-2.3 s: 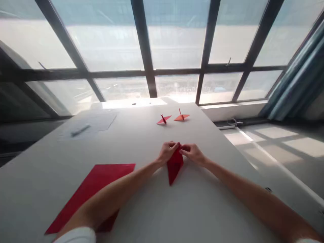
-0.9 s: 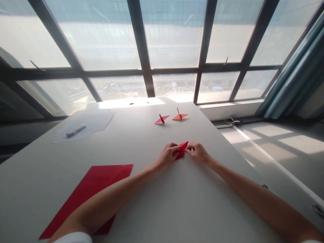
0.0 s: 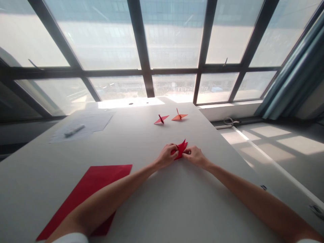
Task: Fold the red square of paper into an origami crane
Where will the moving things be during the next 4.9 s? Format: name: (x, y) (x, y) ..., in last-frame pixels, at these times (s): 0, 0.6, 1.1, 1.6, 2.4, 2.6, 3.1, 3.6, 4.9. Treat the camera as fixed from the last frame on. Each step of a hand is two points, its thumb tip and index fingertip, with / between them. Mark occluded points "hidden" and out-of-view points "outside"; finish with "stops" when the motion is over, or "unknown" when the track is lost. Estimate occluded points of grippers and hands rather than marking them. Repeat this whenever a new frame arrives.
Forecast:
red folded origami paper: (181, 150) (180, 151) (181, 151) (179, 149) (180, 151) (180, 150) (181, 149) (181, 149) (176, 154)
left hand: (178, 152)/(179, 153) (178, 153)/(179, 154) (177, 153)/(177, 154) (175, 152)/(176, 153) (177, 153)/(177, 153) (177, 154)/(181, 148) (180, 155)/(186, 154) (180, 155)/(185, 156) (178, 149)/(177, 144)
right hand: (183, 154)/(182, 156) (185, 144)/(182, 140) (186, 143)/(185, 142) (181, 152)/(179, 153) (182, 149)/(180, 147) (184, 146)/(184, 146) (187, 143)/(187, 143) (191, 143)/(189, 143) (182, 146)/(184, 142)

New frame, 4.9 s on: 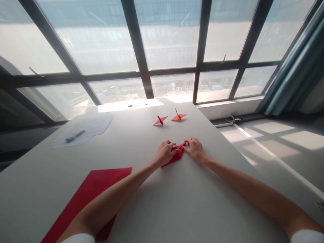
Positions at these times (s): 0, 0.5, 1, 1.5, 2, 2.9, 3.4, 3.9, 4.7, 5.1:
red folded origami paper: (176, 155) (173, 163) (173, 165) (179, 159) (178, 159) (179, 160) (176, 154) stops
left hand: (178, 150)/(177, 145) (175, 154)/(176, 150) (177, 153)/(177, 150) (175, 142)/(179, 140) (174, 140)/(178, 139) (176, 143)/(181, 141) (171, 139)/(176, 138) (169, 138)/(174, 137) (172, 140)/(175, 140) (164, 136)/(168, 135)
right hand: (182, 146)/(184, 142) (182, 151)/(183, 149) (179, 152)/(178, 151) (180, 147)/(175, 147) (177, 152)/(177, 155) (177, 152)/(175, 153) (179, 148)/(176, 151) (179, 149)/(179, 156) (176, 152)/(175, 154) (177, 154)/(176, 156)

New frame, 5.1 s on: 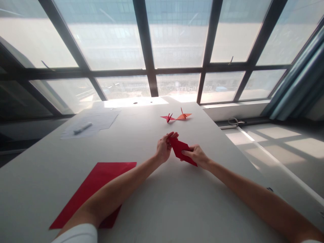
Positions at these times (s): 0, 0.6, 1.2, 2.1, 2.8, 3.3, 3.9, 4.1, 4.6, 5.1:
red folded origami paper: (182, 150) (182, 149) (182, 148) (182, 150) (183, 151) (183, 148) (181, 143) (180, 144) (179, 155) (183, 156)
left hand: (168, 133)/(173, 133) (173, 135)/(177, 134) (182, 143)/(183, 141) (177, 138)/(182, 139) (168, 132)/(172, 132) (179, 139)/(182, 140) (180, 142)/(180, 138) (176, 138)/(176, 135) (183, 145)/(182, 134) (187, 155)/(187, 151)
right hand: (181, 152)/(180, 153) (182, 151)/(180, 153) (185, 145)/(184, 150) (183, 147)/(183, 150) (183, 147)/(183, 149) (183, 147)/(182, 147) (182, 149)/(182, 150) (182, 149)/(181, 149) (186, 147)/(181, 141) (189, 151)/(181, 151)

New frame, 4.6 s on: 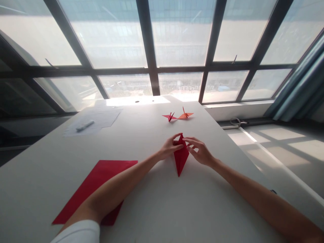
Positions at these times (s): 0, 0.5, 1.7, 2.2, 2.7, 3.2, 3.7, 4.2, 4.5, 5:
red folded origami paper: (181, 155) (184, 156) (189, 144) (190, 144) (191, 144) (186, 145) stops
left hand: (184, 145)/(183, 134) (189, 155)/(188, 151) (188, 158)/(189, 144) (188, 157)/(189, 143) (188, 158)/(188, 144) (182, 157)/(178, 143) (184, 149)/(186, 150) (182, 148)/(183, 150) stops
right hand: (188, 147)/(183, 141) (190, 150)/(183, 151) (188, 147)/(189, 137) (192, 142)/(194, 134) (200, 142)/(204, 134) (190, 149)/(189, 140) (190, 150)/(189, 140) (191, 150)/(190, 151) (192, 147)/(191, 150) (190, 143)/(190, 146)

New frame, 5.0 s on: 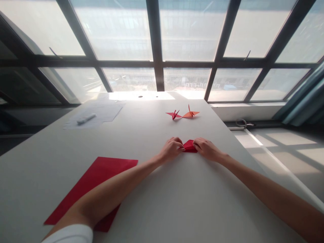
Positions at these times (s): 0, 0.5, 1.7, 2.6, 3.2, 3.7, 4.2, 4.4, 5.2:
left hand: (186, 148)/(185, 150) (181, 145)/(184, 147) (181, 149)/(184, 148) (180, 150)/(184, 149) (189, 155)/(194, 146) (192, 164)/(193, 150) (191, 164)/(192, 150) (191, 164)/(192, 150) (190, 161)/(192, 150)

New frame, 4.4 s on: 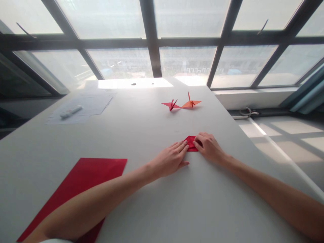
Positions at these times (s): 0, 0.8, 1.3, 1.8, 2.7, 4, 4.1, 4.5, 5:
red folded origami paper: (191, 144) (192, 143) (193, 143) (194, 143) (192, 143) (192, 146) (192, 146) (192, 151) (192, 152)
left hand: (190, 164)/(192, 147) (189, 161)/(192, 147) (188, 161)/(191, 147) (188, 161)/(191, 147) (190, 165)/(190, 145) (188, 152)/(192, 149) (187, 148)/(188, 150) stops
right hand: (195, 142)/(197, 145) (198, 141)/(196, 140) (201, 141)/(201, 144) (206, 139)/(204, 138) (190, 160)/(188, 141) (195, 144)/(192, 139) (195, 145)/(192, 139) (197, 145)/(194, 143) (197, 146)/(193, 146)

